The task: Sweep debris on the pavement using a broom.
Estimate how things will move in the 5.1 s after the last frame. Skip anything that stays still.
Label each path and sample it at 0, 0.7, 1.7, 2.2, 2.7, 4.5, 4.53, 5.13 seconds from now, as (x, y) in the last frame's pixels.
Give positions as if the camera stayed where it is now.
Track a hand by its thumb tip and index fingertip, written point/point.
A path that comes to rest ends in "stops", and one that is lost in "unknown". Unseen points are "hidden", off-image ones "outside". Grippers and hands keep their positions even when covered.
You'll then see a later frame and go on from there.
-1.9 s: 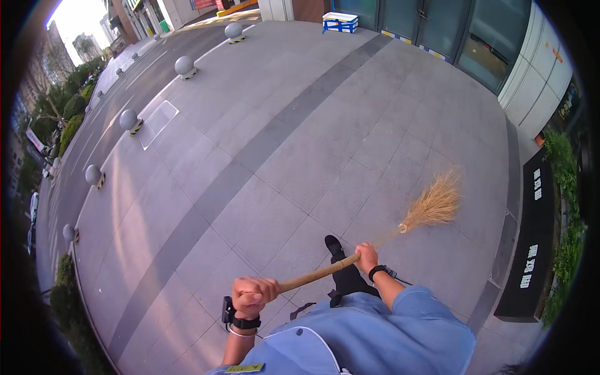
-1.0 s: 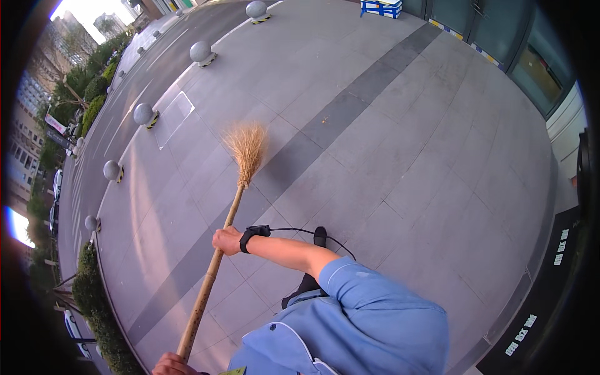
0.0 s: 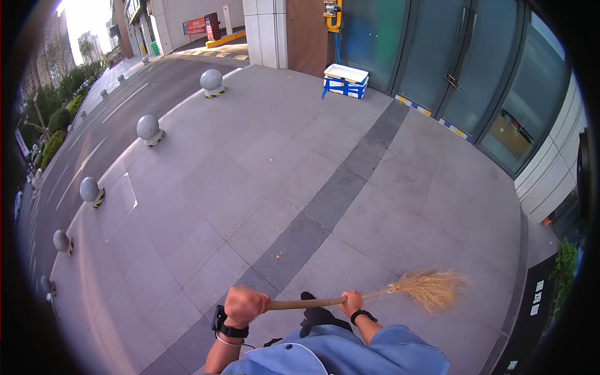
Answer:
straw broom with bamboo handle: (339, 301) (219, 195) (261, 129) (188, 163) (151, 157) (92, 179) (92, 179) (90, 212)
left hand: (250, 307)/(244, 310) (134, 289)/(143, 301) (204, 111)/(201, 119) (144, 131)/(135, 139) (92, 148)/(102, 154) (72, 162)/(77, 165) (73, 167)/(77, 171) (72, 208)/(77, 208)
right hand: (341, 299)/(343, 298) (210, 238)/(209, 238) (275, 154)/(275, 154) (185, 196)/(185, 197) (153, 184)/(151, 184) (107, 198)/(106, 199) (109, 198)/(108, 199) (108, 224)/(108, 224)

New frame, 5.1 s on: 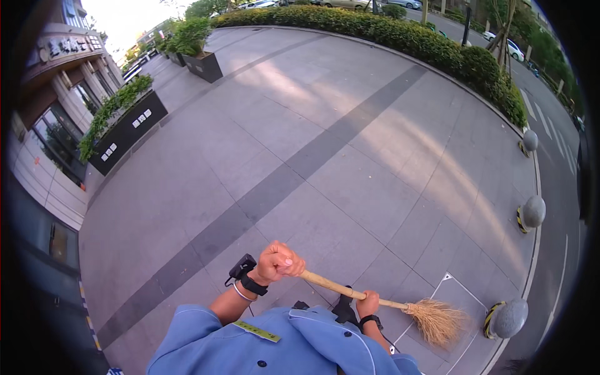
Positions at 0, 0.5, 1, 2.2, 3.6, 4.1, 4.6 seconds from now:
straw broom with bamboo handle: (358, 295) (324, 195) (305, 209) (239, 85) (252, 41) (265, 54) (288, 36)
left hand: (286, 263)/(273, 270) (259, 228)/(249, 238) (243, 148)/(237, 157) (195, 60)/(192, 66) (219, 32)/(218, 36) (254, 31)/(250, 33) (260, 19)/(259, 21)
right hand: (361, 296)/(360, 296) (330, 201)/(329, 201) (325, 236)/(325, 236) (252, 109)/(252, 108) (260, 55)/(260, 55) (273, 76)/(273, 76) (289, 53)/(289, 53)

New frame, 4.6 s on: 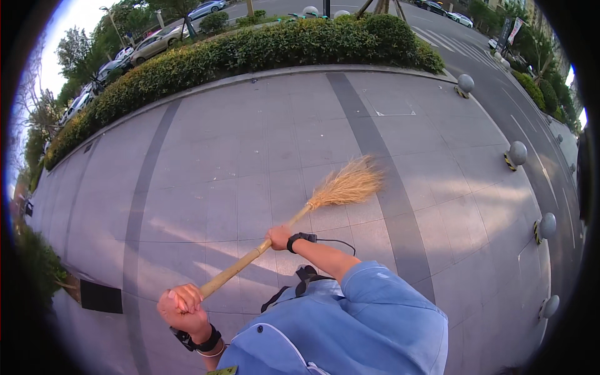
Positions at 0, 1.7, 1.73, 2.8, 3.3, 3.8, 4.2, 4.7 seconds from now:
straw broom with bamboo handle: (281, 232) (350, 103) (348, 98) (436, 127) (434, 91) (449, 79) (485, 107) (499, 111)
left hand: (171, 294)/(183, 309) (304, 67)/(302, 76) (308, 64)/(306, 74) (423, 76)/(416, 77) (412, 39)/(410, 43) (419, 28)/(417, 32) (470, 72)/(467, 73) (492, 80)/(489, 81)
right hand: (273, 242)/(271, 242) (326, 128)/(325, 128) (323, 122)/(322, 122) (428, 157)/(427, 156) (411, 96)/(409, 94) (432, 81)/(431, 80) (480, 125)/(480, 123) (491, 125)/(491, 124)

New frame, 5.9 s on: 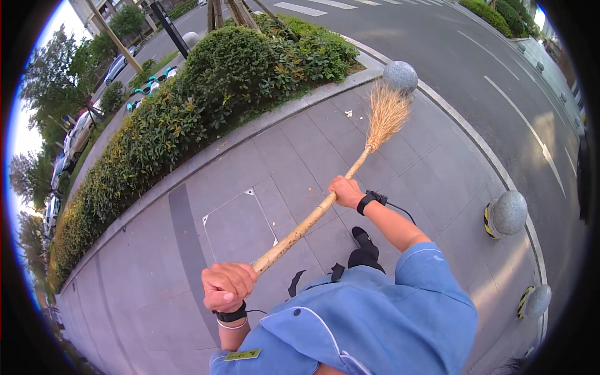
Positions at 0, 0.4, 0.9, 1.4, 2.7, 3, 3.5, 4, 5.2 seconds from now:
straw broom with bamboo handle: (330, 200) (340, 149) (266, 190) (227, 240) (134, 279) (135, 297) (149, 298) (109, 310) (122, 335)
crumpled white paper scrap: (349, 113) (349, 113) (247, 136) (174, 201) (98, 255) (154, 265) (154, 265) (154, 265) (100, 301)
left hand: (232, 296)/(232, 298) (318, 165)/(311, 181) (268, 278)/(280, 296) (252, 372)/outside (121, 311)/(126, 320) (119, 360)/(124, 366) (119, 333)/(125, 339) (101, 335)/(103, 340) outside
right hand: (336, 195)/(334, 194) (342, 159)/(341, 159) (274, 231)/(272, 230) (239, 255)/(237, 256) (158, 279)/(157, 279) (164, 285)/(163, 286) (181, 281)/(181, 281) (127, 304)/(127, 304) (146, 339)/(147, 340)

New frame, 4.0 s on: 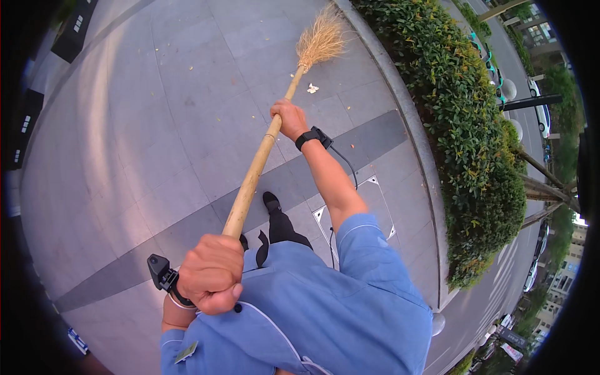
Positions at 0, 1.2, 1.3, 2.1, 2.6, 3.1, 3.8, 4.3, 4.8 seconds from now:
straw broom with bamboo handle: (274, 129) (202, 144) (205, 125) (333, 268) (385, 193) (286, 43) (305, 30) outside outside
crumpled white paper scrap: (312, 89) (278, 62) (248, 30) outside stops
left hand: (242, 285)/(221, 286) (87, 267)/(95, 276) (102, 264)/(107, 273) (333, 244)/(313, 236) (365, 197)/(346, 197) (169, 94)/(151, 130) outside outside unknown
right hand: (277, 118)/(277, 118) (203, 154)/(202, 154) (207, 131)/(206, 132) (322, 259)/(325, 259) (367, 186)/(367, 186) (254, 63)/(249, 62) (307, 72)/(306, 70) outside outside

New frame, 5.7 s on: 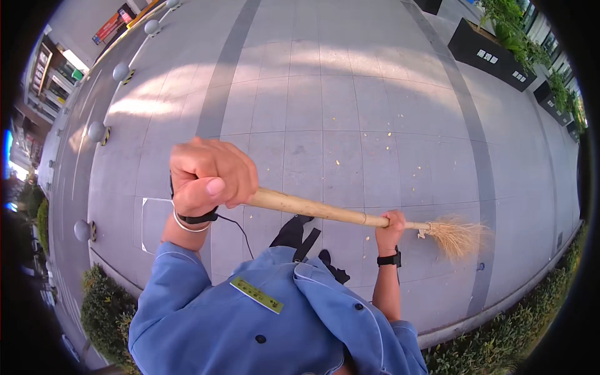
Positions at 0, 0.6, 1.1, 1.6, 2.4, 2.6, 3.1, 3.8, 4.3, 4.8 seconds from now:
straw broom with bamboo handle: (370, 220) (266, 322) (198, 338) (272, 362) (334, 360) outside outside (411, 367) (386, 374) (326, 331)
crumpled white paper scrap: (422, 233) (422, 233) (422, 233) (422, 233) outside (471, 353) (501, 305) (515, 272) stops
left hand: (222, 178)/(203, 187) (135, 332)/(142, 341) unknown
right hand: (387, 220)/(387, 220) (295, 303)/(299, 301) (208, 338)/(207, 335) (278, 353)/(280, 351) (346, 336)/(346, 334) (308, 362)/(306, 360) outside (417, 344)/(418, 340) (390, 349)/(389, 347) (312, 313)/(303, 315)

